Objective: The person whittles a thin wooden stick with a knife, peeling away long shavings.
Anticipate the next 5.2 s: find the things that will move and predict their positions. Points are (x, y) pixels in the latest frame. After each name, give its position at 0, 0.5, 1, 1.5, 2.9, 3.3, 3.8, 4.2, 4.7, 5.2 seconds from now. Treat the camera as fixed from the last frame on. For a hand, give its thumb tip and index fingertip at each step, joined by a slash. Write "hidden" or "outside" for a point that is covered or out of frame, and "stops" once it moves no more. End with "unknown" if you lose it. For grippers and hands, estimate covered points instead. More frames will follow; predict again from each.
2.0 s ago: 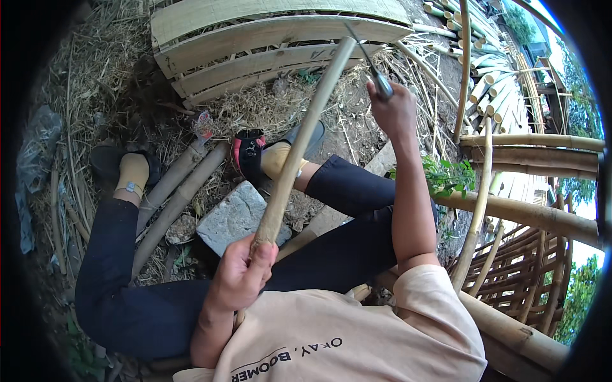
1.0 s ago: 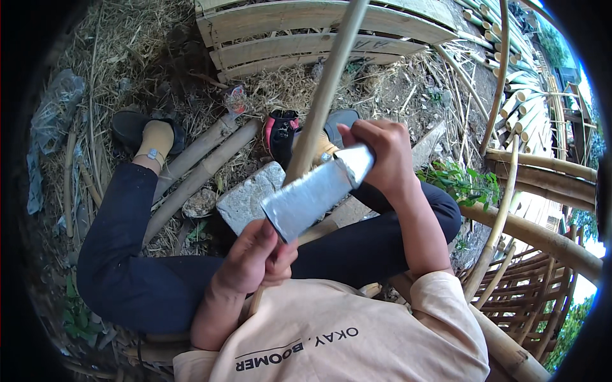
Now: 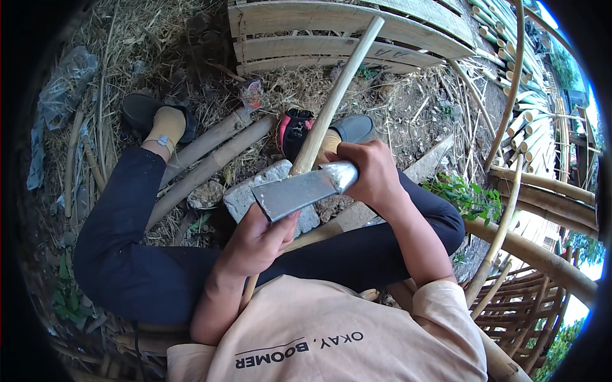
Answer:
thin bamboo stick: (313, 143) (315, 136) (323, 145) (294, 127) (303, 143) (303, 141) (290, 145) (298, 138) (292, 144) (305, 134)
broad knife with metal handle: (320, 182) (329, 164) (423, 108) (317, 174) (315, 174) (310, 173) (339, 128) (321, 155) (383, 108) (323, 154)
left hand: (296, 207)/(297, 223) (297, 200)/(300, 216) (305, 201)/(301, 216) (277, 195)/(270, 187) (288, 196)/(279, 189) (286, 195)/(279, 191) (280, 192)/(271, 197) (283, 194)/(275, 196) (282, 193)/(272, 196) (287, 196)/(279, 201)
right hand: (328, 165)/(343, 166) (344, 131)/(361, 142) (401, 113)/(408, 121) (342, 185)/(344, 172) (331, 176)/(334, 170) (329, 165)/(328, 157) (342, 144)/(354, 145) (335, 156)/(336, 148) (369, 124)/(377, 134) (338, 152)/(341, 144)

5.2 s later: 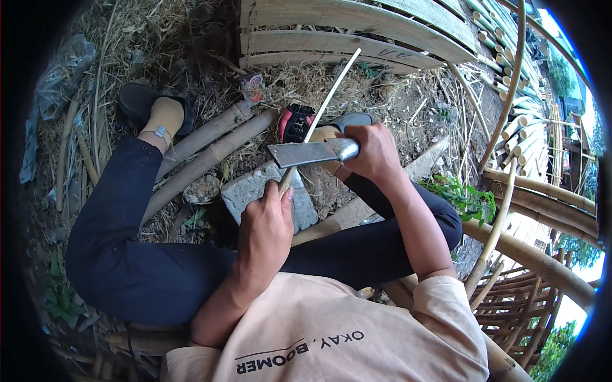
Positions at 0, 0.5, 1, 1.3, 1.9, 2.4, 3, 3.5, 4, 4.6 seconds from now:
thin bamboo stick: (311, 130) (307, 138) (315, 135) (318, 135) (306, 137) (318, 145) (310, 143) (315, 136) (318, 122) (321, 144)
broad knife with metal handle: (325, 151) (410, 98) (323, 157) (325, 159) (354, 121) (391, 94) (346, 120) (428, 96) (329, 135) (375, 93)
left hand: (291, 192)/(282, 197) (290, 190)/(282, 198) (293, 194)/(283, 197) (293, 196)/(284, 199) (289, 194)/(278, 198) (295, 198)/(284, 201) (289, 202)/(281, 206) (293, 195)/(283, 202) (292, 197)/(283, 208) (301, 205)/(291, 214)
right hand: (341, 149)/(344, 141) (397, 109)/(405, 119) (339, 163)/(340, 152) (340, 158)/(350, 148) (371, 136)/(370, 128) (396, 114)/(398, 108) (369, 126)/(368, 120) (408, 109)/(411, 114) (356, 134)/(357, 130) (400, 98)/(402, 91)

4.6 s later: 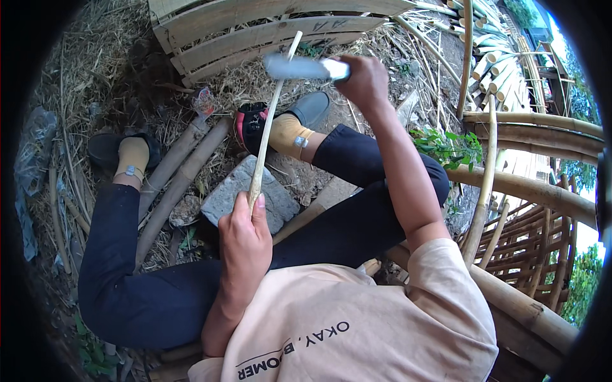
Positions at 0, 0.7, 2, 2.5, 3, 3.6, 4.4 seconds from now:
thin bamboo stick: (266, 136) (274, 133) (264, 137) (263, 135) (284, 144) (284, 146) (272, 145)
broad knife with metal handle: (318, 69) (321, 79) (312, 75) (417, 48) (341, 64) (361, 46) (382, 46)
left hand: (263, 199)/(258, 210) (262, 201)/(258, 210) (256, 205)/(249, 211) (253, 204)/(249, 213) (269, 211)/(260, 214) (271, 210)/(263, 215) (265, 206)/(259, 214)
right hand: (343, 66)/(344, 58) (346, 90)/(342, 81) (340, 86)/(336, 76) (388, 57)/(397, 77) (364, 84)/(366, 81) (332, 59)/(332, 68) (345, 61)/(341, 62)

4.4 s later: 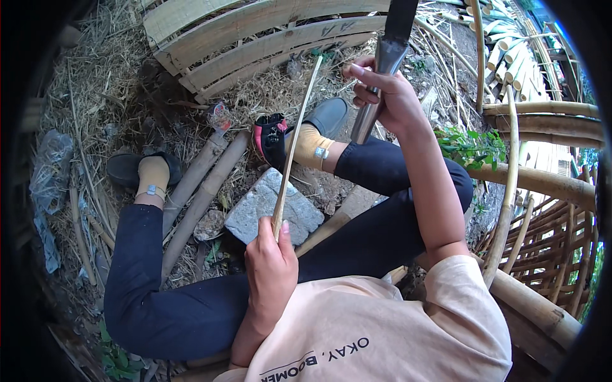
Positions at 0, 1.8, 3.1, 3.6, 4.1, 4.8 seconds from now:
thin bamboo stick: (290, 160) (277, 153) (277, 145) (286, 146) (279, 146) (282, 150)
broad knife with metal handle: (392, 48) (307, 89) (419, 47) (322, 79) (392, 55) (320, 77)
right hand: (355, 68)/(352, 69) (307, 103)/(326, 105) (390, 53)/(396, 70) (320, 92)/(335, 98) (382, 59)/(388, 67) (352, 85)/(347, 76)

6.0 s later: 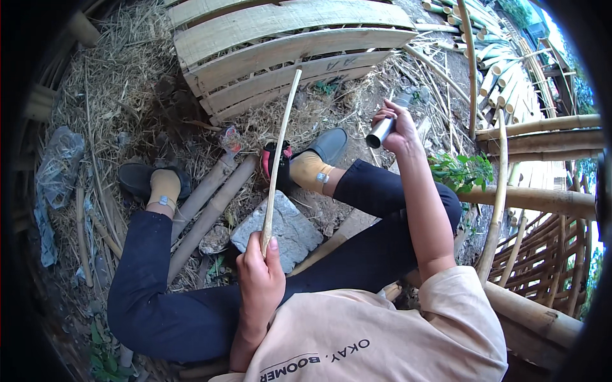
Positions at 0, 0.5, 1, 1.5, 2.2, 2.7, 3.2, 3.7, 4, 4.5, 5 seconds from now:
thin bamboo stick: (275, 167) (276, 165) (273, 166) (275, 170) (282, 178) (267, 174) (254, 173) (257, 170) (261, 171) (264, 168) (267, 171)
broad knife with metal handle: (390, 120) (355, 117) (329, 96) (314, 109) (313, 121) (340, 104) (287, 165) (281, 183) (276, 208) (280, 194) (283, 191)
left hand: (274, 238)/(272, 244) (274, 237)/(272, 245) (272, 237)/(271, 243) (274, 231)/(271, 239) (279, 233)/(276, 240) (269, 232)/(266, 241) (256, 231)/(257, 236) (262, 221)/(261, 229) (261, 220)/(258, 220) (267, 224)/(258, 222) (266, 216)/(261, 217)
right hand: (385, 99)/(390, 109) (345, 112)/(343, 117) (329, 126)/(340, 108) (323, 141)/(323, 126) (322, 156)/(334, 163) (333, 130)/(346, 140) (304, 183)/(314, 173) (295, 195)/(307, 184) (294, 215)/(305, 201) (300, 202)/(308, 192) (306, 198)/(307, 186)

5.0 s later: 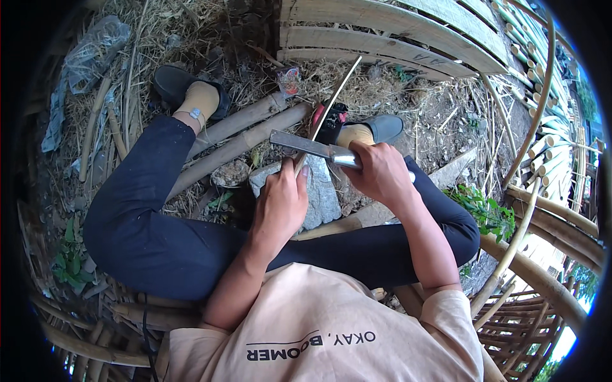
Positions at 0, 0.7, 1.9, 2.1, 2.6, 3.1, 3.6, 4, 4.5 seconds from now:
thin bamboo stick: (319, 125) (323, 130) (319, 135) (320, 135) (329, 144) (329, 140) (333, 144) (330, 147) (323, 141)
broad knife with metal handle: (327, 152) (327, 156) (321, 164) (324, 162) (367, 122) (355, 132) (380, 118) (478, 103) (368, 126)
left hand: (301, 171)/(293, 169) (308, 172)/(299, 176) (305, 182)/(297, 188) (303, 187)/(295, 195) (306, 195)/(298, 203) (309, 197)/(300, 205) (310, 204)/(302, 211) (302, 210)/(296, 213) (299, 199)/(291, 202)
right hand: (347, 169)/(354, 157) (347, 169)/(357, 162) (337, 175)/(347, 171) (348, 173)/(349, 167) (383, 136)/(383, 136) (372, 144)/(372, 140) (391, 125)/(393, 121) (465, 106)/(468, 116) (390, 138)/(387, 131)

